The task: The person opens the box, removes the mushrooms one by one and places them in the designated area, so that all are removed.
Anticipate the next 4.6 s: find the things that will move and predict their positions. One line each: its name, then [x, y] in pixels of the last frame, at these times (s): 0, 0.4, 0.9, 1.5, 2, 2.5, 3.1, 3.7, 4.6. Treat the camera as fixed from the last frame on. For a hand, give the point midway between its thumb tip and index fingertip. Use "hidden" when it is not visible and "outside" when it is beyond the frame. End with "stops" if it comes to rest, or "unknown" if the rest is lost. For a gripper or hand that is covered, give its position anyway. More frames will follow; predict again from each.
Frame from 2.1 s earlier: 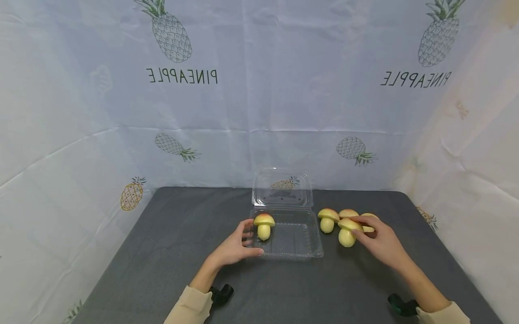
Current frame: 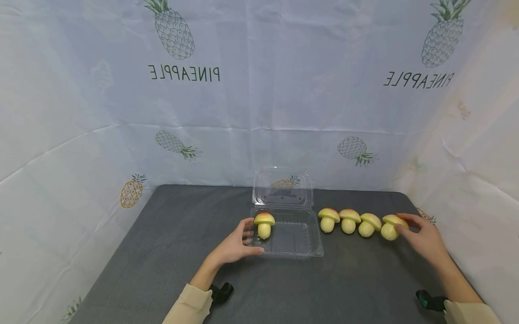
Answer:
right hand: [400, 223] [399, 224] [398, 226] [398, 217] [384, 211] [367, 210] [341, 214] [319, 217] [291, 222]

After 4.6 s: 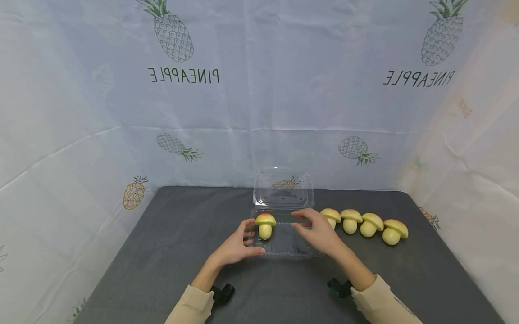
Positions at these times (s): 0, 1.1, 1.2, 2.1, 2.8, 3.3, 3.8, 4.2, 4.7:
yellow toy mushroom: [265, 226] [265, 226] [265, 226] [266, 231] [275, 231] [284, 229] [298, 229] [311, 228] [325, 228]
right hand: [291, 222] [272, 220] [271, 220] [261, 224] [272, 223] [282, 221] [297, 222] [310, 221] [326, 221]

